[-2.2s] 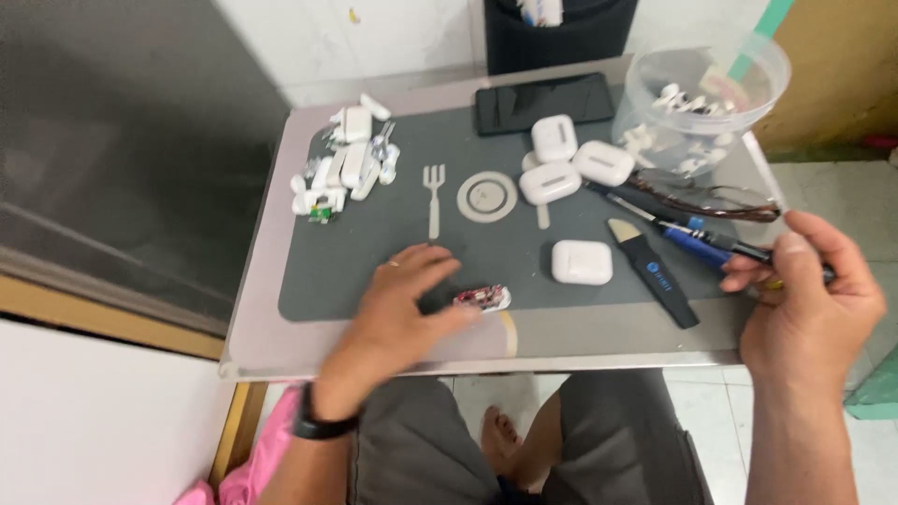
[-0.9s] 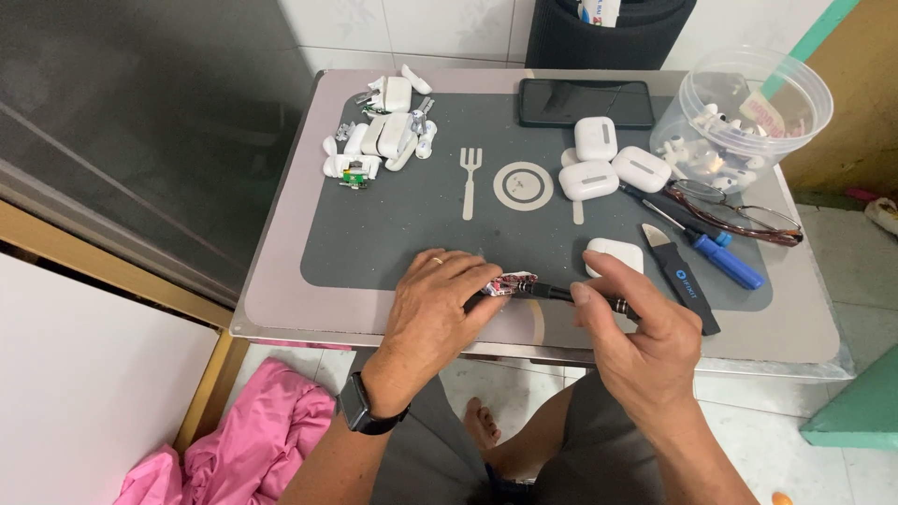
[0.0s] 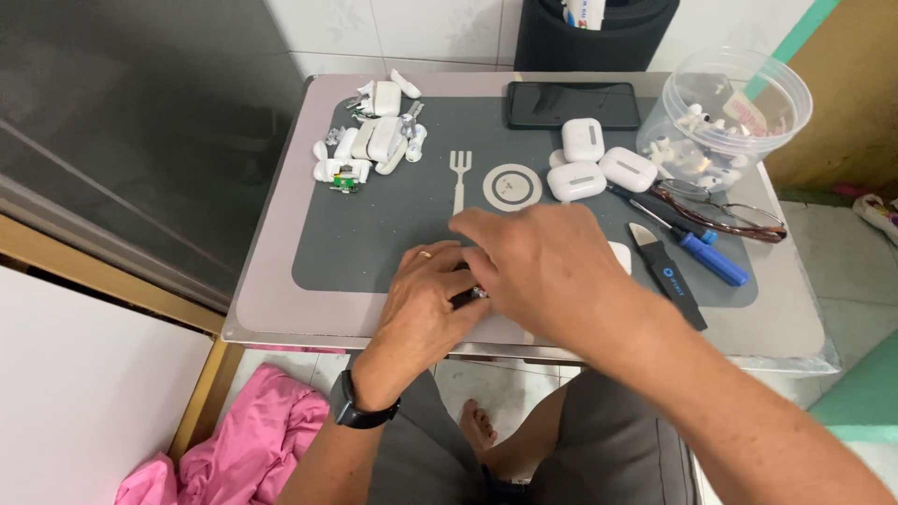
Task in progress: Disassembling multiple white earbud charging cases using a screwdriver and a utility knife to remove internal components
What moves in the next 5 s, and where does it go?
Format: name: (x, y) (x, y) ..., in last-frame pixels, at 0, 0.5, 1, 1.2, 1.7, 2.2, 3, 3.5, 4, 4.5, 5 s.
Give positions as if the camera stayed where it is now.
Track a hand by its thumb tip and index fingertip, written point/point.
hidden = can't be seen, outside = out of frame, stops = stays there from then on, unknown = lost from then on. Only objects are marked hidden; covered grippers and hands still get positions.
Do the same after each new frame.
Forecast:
white inner case frame: (480, 292) (488, 288) (489, 290) (493, 291) (491, 288) (495, 290) (493, 290) (493, 290) (500, 291) stops
left hand: (496, 302)/(497, 286) (492, 305)/(493, 289) (493, 314)/(494, 258) (494, 320)/(490, 238) (489, 308)/(493, 289) stops
right hand: (486, 249)/(472, 227) (488, 243)/(452, 206) (483, 243)/(453, 217) (483, 246)/(455, 214) (490, 249)/(439, 207) (469, 246)/(440, 222) (480, 261)/(435, 220) (483, 262)/(426, 218) (488, 256)/(438, 221) (480, 252)/(456, 230) (481, 260)/(443, 224)

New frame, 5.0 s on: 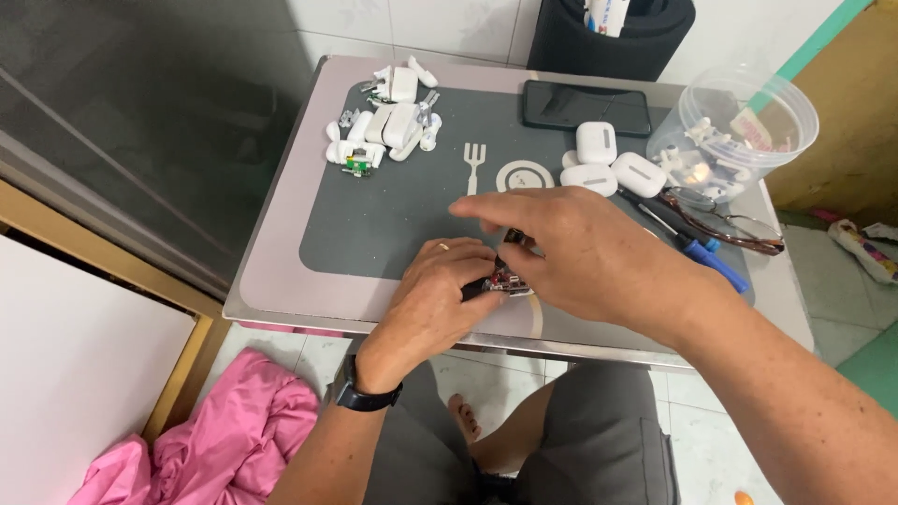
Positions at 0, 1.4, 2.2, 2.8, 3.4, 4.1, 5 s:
right hand: (501, 247)/(466, 210) (510, 252)/(475, 192) (521, 247)/(471, 202) (520, 248)/(470, 199) (518, 244)/(471, 192) (502, 239)/(480, 193) (513, 238)/(472, 190)

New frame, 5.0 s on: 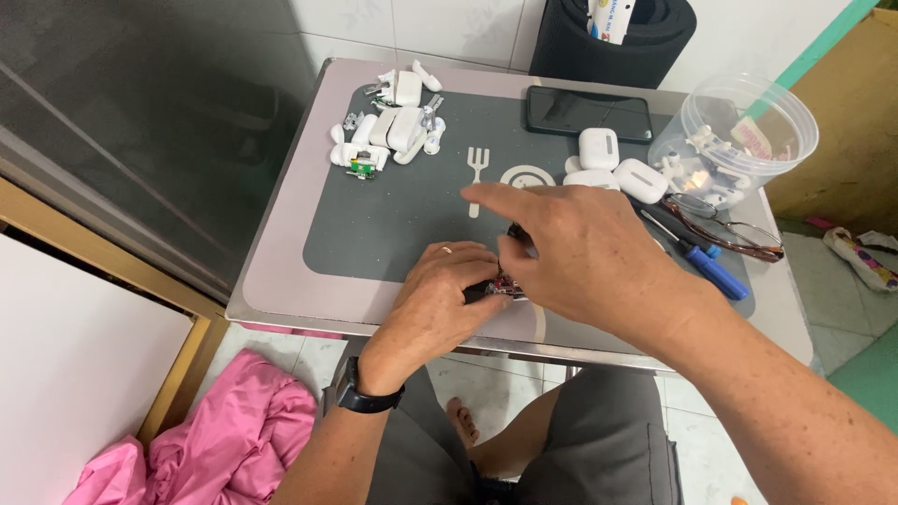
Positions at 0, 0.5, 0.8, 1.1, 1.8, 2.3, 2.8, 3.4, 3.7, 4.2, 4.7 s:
black precision screwdriver: (514, 236) (517, 237) (518, 236) (528, 232) (546, 237) (547, 239) (525, 253) (525, 246) (525, 245) (521, 244) (617, 236)
left hand: (500, 302)/(503, 282) (500, 305)/(502, 284) (501, 305)/(501, 282) (501, 303)/(502, 279) (501, 305)/(505, 282) (500, 305)/(504, 280) (496, 303)/(504, 280) (498, 303)/(504, 279) (501, 300)/(503, 279) (497, 287)/(505, 280) (500, 282)/(504, 281)
right hand: (518, 241)/(477, 193) (525, 249)/(473, 197) (518, 243)/(477, 197) (529, 239)/(489, 189) (541, 241)/(515, 194) (541, 250)/(510, 202) (519, 263)/(487, 210) (520, 253)/(495, 199) (522, 248)/(500, 201) (534, 247)/(488, 197) (643, 244)/(649, 193)

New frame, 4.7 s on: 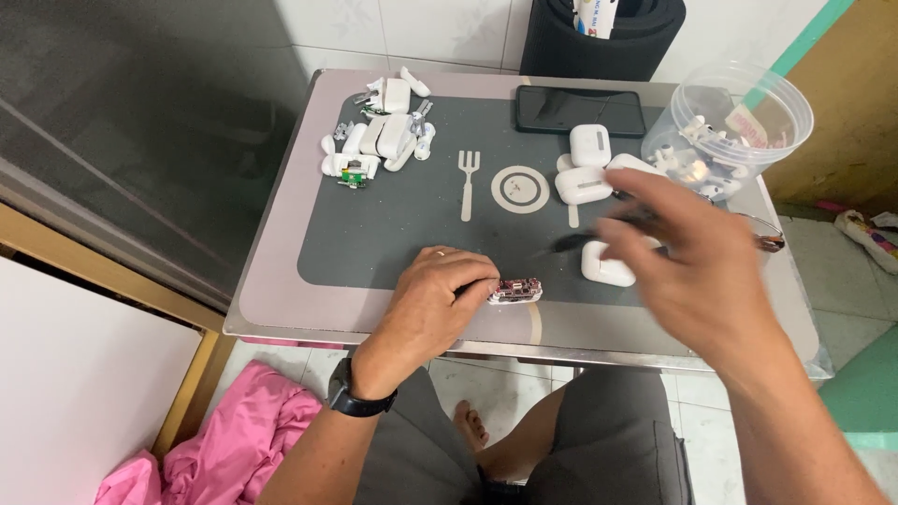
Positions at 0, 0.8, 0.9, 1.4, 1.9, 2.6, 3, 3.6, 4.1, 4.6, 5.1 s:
black precision screwdriver: (603, 231) (739, 279) (739, 281) (741, 288) (751, 321) (562, 351) (565, 346) (584, 352) (588, 356) (586, 365) (586, 364)
white inner case frame: (515, 292) (521, 271) (521, 271) (521, 271) (519, 268) (516, 275) (524, 271) (545, 274) (546, 271) (540, 286) (550, 285)
small red circuit board: (515, 288) (517, 267) (517, 267) (517, 267) (511, 260) (508, 268) (469, 245) (456, 262) (384, 177) stops
small grey battery: hidden hidden hidden hidden hidden hidden (519, 270) (537, 275) (535, 272) (528, 283) (486, 267)
left hand: (490, 284)/(495, 283) (499, 199)/(478, 211) (502, 180)/(479, 195) (494, 195)/(478, 224) (510, 267)/(511, 258) (501, 276)/(505, 263) (462, 245)/(471, 231) (430, 255)/(438, 241) (534, 299)/(535, 247) (524, 307)/(543, 250) (537, 294)/(562, 260)
right hand: (630, 239)/(633, 187) (774, 277)/(787, 254) (773, 279)/(784, 255) (780, 280)/(789, 253) (808, 291)/(796, 276) (526, 283)/(520, 271) (542, 278)/(530, 262) (563, 277)/(544, 264) (568, 281)/(552, 256) (556, 286)/(539, 272) (559, 283)/(542, 271)

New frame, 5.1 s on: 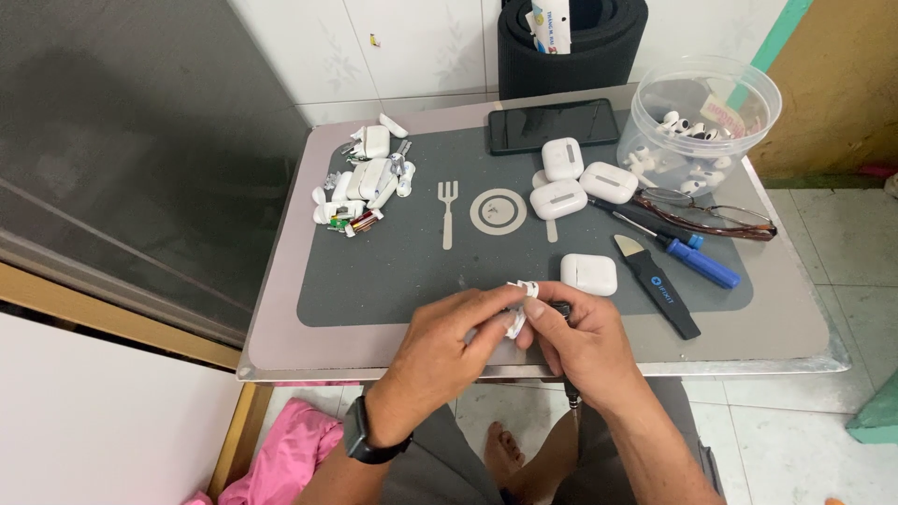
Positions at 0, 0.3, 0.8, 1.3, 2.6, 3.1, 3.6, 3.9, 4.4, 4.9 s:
black precision screwdriver: (570, 382) (563, 378) (572, 382) (567, 383) (568, 378) (565, 367) (564, 348) (564, 338) (563, 320) (537, 336)
white inner case frame: (521, 307) (512, 303) (525, 304) (508, 306) (423, 266) (382, 227) stops
small grey battery: (467, 294) (444, 288) (398, 261) (353, 234) stops
white earbud case with lid: (557, 199) (557, 199) (557, 199) (557, 199) (557, 199) (557, 199) (557, 199) (564, 201) (477, 271) (472, 304)
left hand: (504, 318)/(522, 283) (447, 306)/(448, 277) (400, 280)/(386, 244) (500, 331)/(499, 298) (402, 266)/(398, 250) (412, 290)/(407, 276) (537, 229)/(533, 198) (558, 215)/(562, 172) (466, 276)/(484, 264) (450, 270)/(460, 304)
right hand: (533, 302)/(518, 292) (539, 300)/(524, 288) (540, 304)/(519, 291) (528, 308)/(512, 305) (546, 299)/(530, 294) (543, 309)/(517, 300) (508, 488)/(494, 465) unknown

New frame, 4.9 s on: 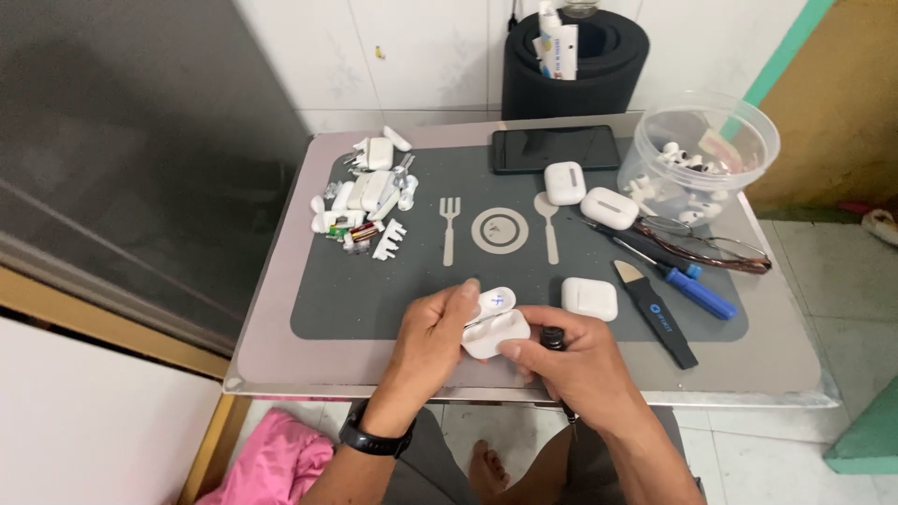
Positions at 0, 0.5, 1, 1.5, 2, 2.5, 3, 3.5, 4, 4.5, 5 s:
black precision screwdriver: (557, 362) (557, 345) (682, 326) (604, 398) (554, 389) (550, 385) (624, 366) (692, 349) (721, 325) (691, 476) (609, 405)
white earbud case with lid: (492, 325) (507, 298) (464, 298) (473, 308) (478, 309) (482, 313) (476, 303) (485, 298) stops
white outer case shell: (495, 335) (503, 310) (454, 300) (459, 309) (461, 312) (470, 316) (463, 303) (425, 303) (399, 306) (352, 242) (339, 250)
black-handled pry knife: (657, 314) (657, 314) (647, 301) (568, 363) (512, 360) (516, 357) (505, 340) (664, 320) stops
left hand: (474, 290)/(480, 325) (484, 324)/(477, 273) (451, 295)/(459, 260) (438, 285)/(462, 272) (449, 290)/(468, 274) (478, 301)/(474, 280) (466, 290)/(455, 272) (414, 268)/(440, 269) (396, 304)/(388, 277) (331, 240)/(322, 216) (498, 336)/(493, 271)
right hand: (512, 347)/(504, 320) (510, 337)/(507, 325) (657, 335)/(685, 312) (549, 388)/(543, 347) (513, 382)/(496, 358) (521, 379)/(512, 351) (515, 359)/(519, 335) (665, 325)/(680, 312) (698, 321)/(715, 301) (650, 453)/(634, 422) (555, 380)/(556, 350)

